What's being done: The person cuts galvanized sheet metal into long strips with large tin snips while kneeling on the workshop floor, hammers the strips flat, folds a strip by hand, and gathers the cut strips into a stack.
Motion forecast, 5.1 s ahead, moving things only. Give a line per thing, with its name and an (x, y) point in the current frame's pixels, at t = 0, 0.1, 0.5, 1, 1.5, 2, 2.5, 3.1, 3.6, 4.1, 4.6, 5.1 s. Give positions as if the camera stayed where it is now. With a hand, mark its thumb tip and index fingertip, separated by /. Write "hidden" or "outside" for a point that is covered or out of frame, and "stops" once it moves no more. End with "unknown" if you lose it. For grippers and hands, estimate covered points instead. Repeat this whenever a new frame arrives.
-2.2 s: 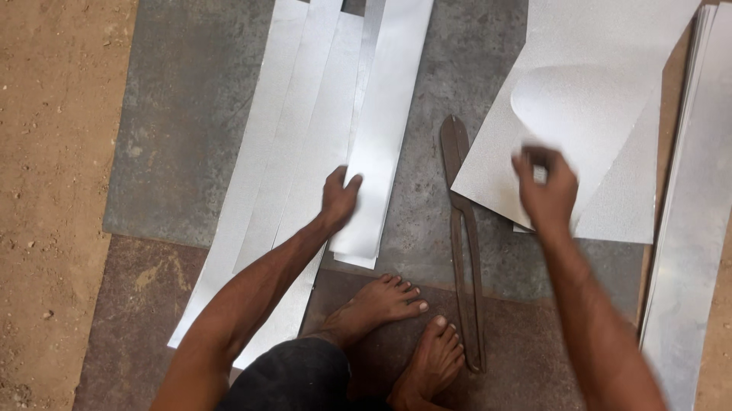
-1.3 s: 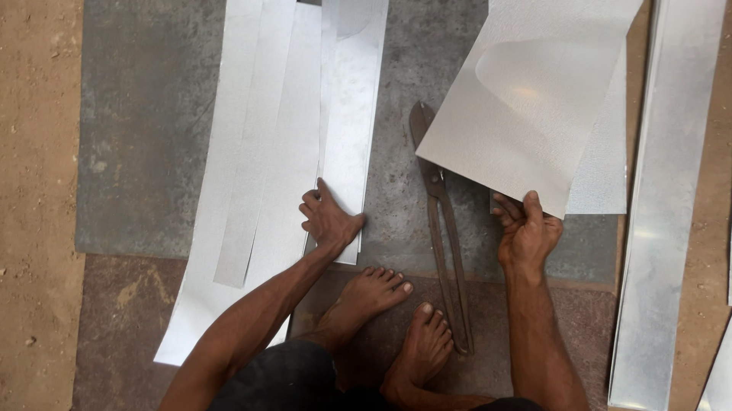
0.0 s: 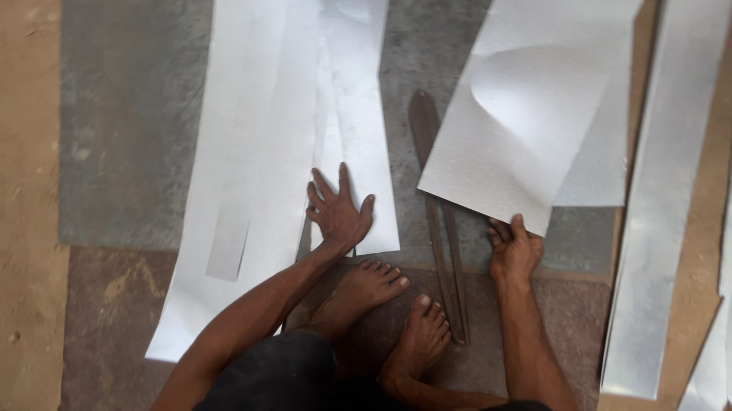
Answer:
large rusty tin snips: (440, 215) (440, 215) (440, 215) (440, 215) (444, 210) (442, 211) (468, 291) (475, 284) (471, 283) stops
wide dented metal sheet: (530, 91) (527, 96) (511, 107) (505, 95) (538, 101) (519, 118) (492, 137) (493, 164) (491, 170) (488, 156) (487, 165) (484, 172)
stack of shiny metal strips: (349, 120) (353, 112) (350, 112) (349, 135) stops
left hand: (378, 201)/(343, 157) (397, 208)/(353, 163) (352, 207)/(356, 171) (390, 198)/(386, 185) (467, 168)/(471, 162) (458, 182)/(462, 178) (452, 184)/(453, 174) (451, 206)/(456, 192) (449, 208)/(453, 193) (449, 198)/(451, 190) (447, 208)/(447, 203) (445, 239)/(445, 238)
right hand: (518, 214)/(514, 213) (516, 215)/(513, 215) (505, 235)/(504, 234) (463, 278)/(473, 279) (446, 328)/(467, 316) (449, 332)/(471, 317) (422, 321)/(431, 307) (417, 328)/(422, 317) (417, 328)/(422, 319) (419, 323)/(422, 312) stops

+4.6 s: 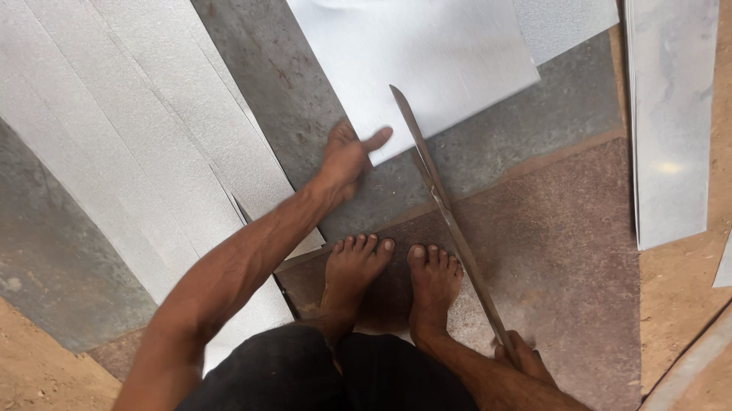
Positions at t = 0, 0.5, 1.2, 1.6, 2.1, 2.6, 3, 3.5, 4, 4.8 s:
large rusty tin snips: (450, 221) (450, 221) (455, 211) (453, 205) (450, 207) (448, 195) (432, 173) (433, 160) (428, 158) (404, 128)
wide dented metal sheet: (417, 46) (416, 60) (426, 64) (424, 73) (418, 75) (418, 72) (408, 65) (401, 46) (400, 49) (391, 36)
left hand: (392, 136)/(391, 126) (406, 176)/(407, 171) (388, 145)/(391, 145) (399, 171)/(403, 167) (404, 187)/(408, 182) (409, 196)/(414, 193) (384, 148)/(389, 153) (384, 141)/(392, 144) (393, 159)/(398, 158) (394, 165)/(399, 171)
right hand: (424, 264)/(422, 253) (419, 263)/(422, 253) (499, 325)/(502, 342) (510, 325)/(509, 309) (498, 330)/(500, 332) (509, 313)/(512, 294) (498, 305)/(494, 296) (505, 292)/(502, 286) (501, 284)/(504, 279) (468, 261)/(484, 244)

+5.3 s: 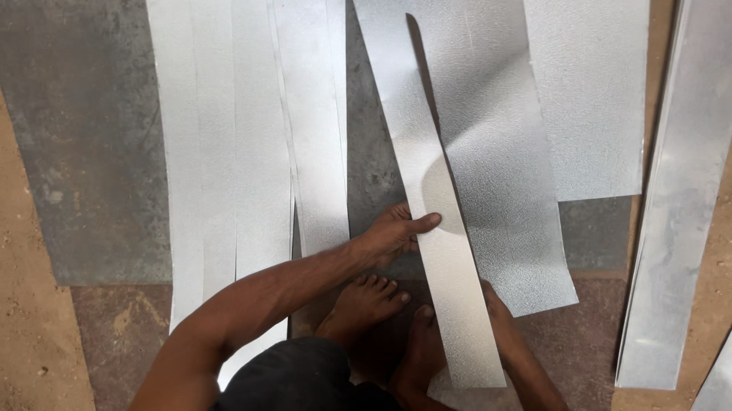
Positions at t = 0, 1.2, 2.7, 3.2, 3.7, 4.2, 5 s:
large rusty tin snips: (440, 143) (433, 111) (415, 165) (408, 222) (408, 222) (405, 216) (418, 228)
wide dented metal sheet: (486, 114) (485, 106) (485, 106) (479, 123) (478, 129) (440, 105) (539, 158)
narrow metal strip with curved dent: hidden (425, 162) (220, 145) (198, 139) stops
left hand: (438, 217)/(444, 216) (437, 206)/(438, 204) (235, 186)/(232, 184) (332, 233)/(332, 213) (445, 276)/(438, 255) (414, 253)/(420, 239) (426, 153)/(443, 158)
right hand: (463, 295)/(470, 279) (453, 225)/(451, 218) (428, 271)/(456, 262) (530, 259)/(580, 241) (527, 258)/(533, 248) (432, 303)/(453, 289) (552, 316)/(552, 314)

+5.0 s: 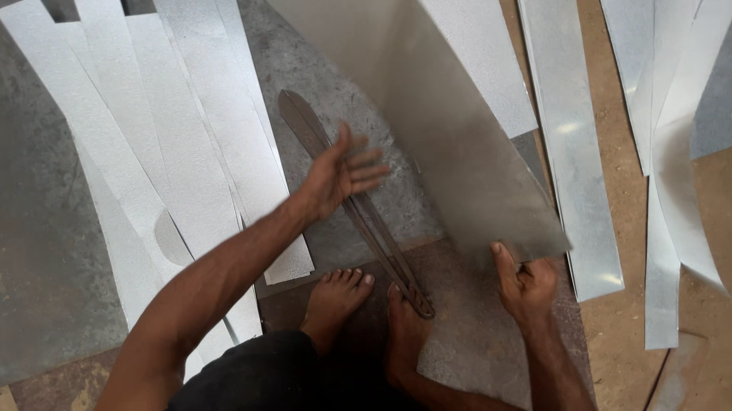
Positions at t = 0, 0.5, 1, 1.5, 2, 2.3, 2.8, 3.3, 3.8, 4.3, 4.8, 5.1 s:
wide dented metal sheet: (440, 108) (356, 113) (365, 113) (366, 116) (365, 118) (367, 116) (380, 125) (483, 184) (511, 195) (505, 198) (520, 197) (524, 193)
left hand: (344, 126)/(367, 136) (357, 162)/(360, 173) (368, 157)/(359, 173) (438, 222)/(462, 160) (433, 224)/(456, 163) (446, 217)/(458, 159) (444, 213)/(460, 166) (448, 191)/(482, 158) (471, 186)/(518, 155) (470, 192)/(513, 154) (482, 181)/(520, 153) (510, 173)/(523, 148)
right hand: (499, 246)/(500, 246) (489, 256)/(519, 235) (503, 230)/(501, 223) (500, 224)/(502, 224) (498, 224)/(500, 227) (505, 223)/(506, 222) (522, 231)/(523, 225) (644, 257)/(643, 253) (682, 226)/(704, 212) (392, 306)/(390, 297) (687, 214)/(683, 213) (685, 226)/(679, 234)

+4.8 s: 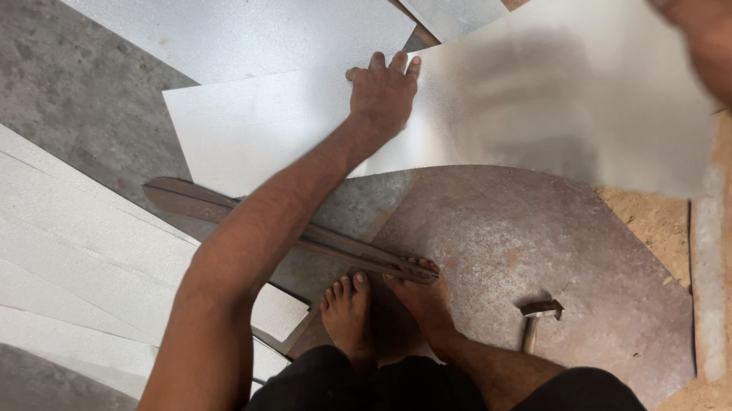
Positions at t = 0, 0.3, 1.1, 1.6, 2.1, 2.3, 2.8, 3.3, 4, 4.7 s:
large rusty tin snips: (300, 233) (300, 233) (300, 233) (300, 233) (300, 233) (300, 233) (300, 233) (300, 233) (278, 230) (334, 218)
wide dented metal sheet: (446, 105) (447, 97) (433, 118) (408, 43) (312, 67) (308, 71) (307, 88) (216, 134) (212, 139) (140, 100)
left hand: (399, 113)/(417, 55) (420, 88)/(415, 51) (383, 205)/(382, 204) (188, 188)/(244, 84) (278, 174)/(279, 163) (340, 193)/(334, 186) (330, 193)/(327, 182) (369, 365)/(382, 337) (311, 225)/(279, 216) (298, 198)/(298, 181)
right hand: (623, 34)/(620, 29) (630, 43)/(630, 50) (657, 67)/(648, 75) (590, 175)/(592, 154) (397, 224)/(384, 221) (406, 235)/(401, 210) (424, 175)/(424, 161) (398, 230)/(399, 222) (382, 270)/(387, 238) (441, 241)/(452, 226)

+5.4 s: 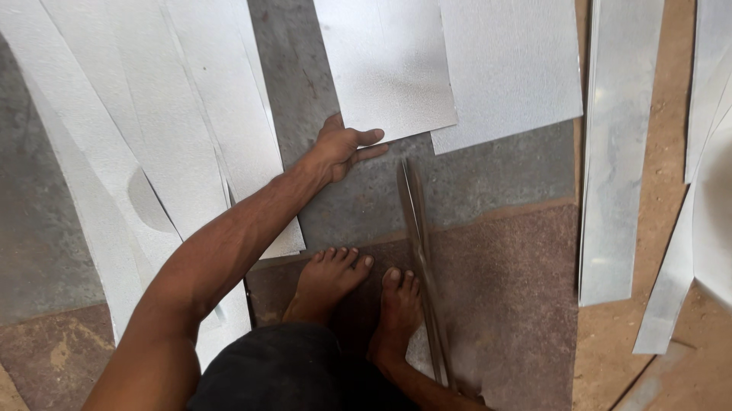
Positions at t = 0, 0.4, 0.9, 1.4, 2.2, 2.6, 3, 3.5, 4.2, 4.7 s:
large rusty tin snips: (426, 274) (430, 242) (428, 237) (424, 242) (423, 242) (423, 243) (423, 243) (427, 240) (423, 211) (418, 202)
wide dented metal sheet: (385, 40) (393, 78) (393, 89) (393, 71) (392, 88) (392, 91) (390, 106) (388, 114) (392, 125) (383, 105)
left hand: (383, 133)/(375, 113) (384, 155)/(384, 138) (384, 157)/(380, 137) (381, 149)/(380, 138) (388, 194)/(389, 185) (387, 194)/(391, 188) (394, 231)/(393, 228) (380, 191)/(383, 191) (387, 221)/(392, 218) (392, 223)/(396, 221)
right hand: (390, 283)/(401, 267) (393, 290)/(398, 273) (403, 297)/(409, 286) (421, 350)/(422, 343) (394, 294)/(395, 281) (393, 286)/(394, 279) (444, 368)/(443, 356) (449, 364)/(444, 362) (453, 337)/(459, 323) (444, 323)/(448, 344)

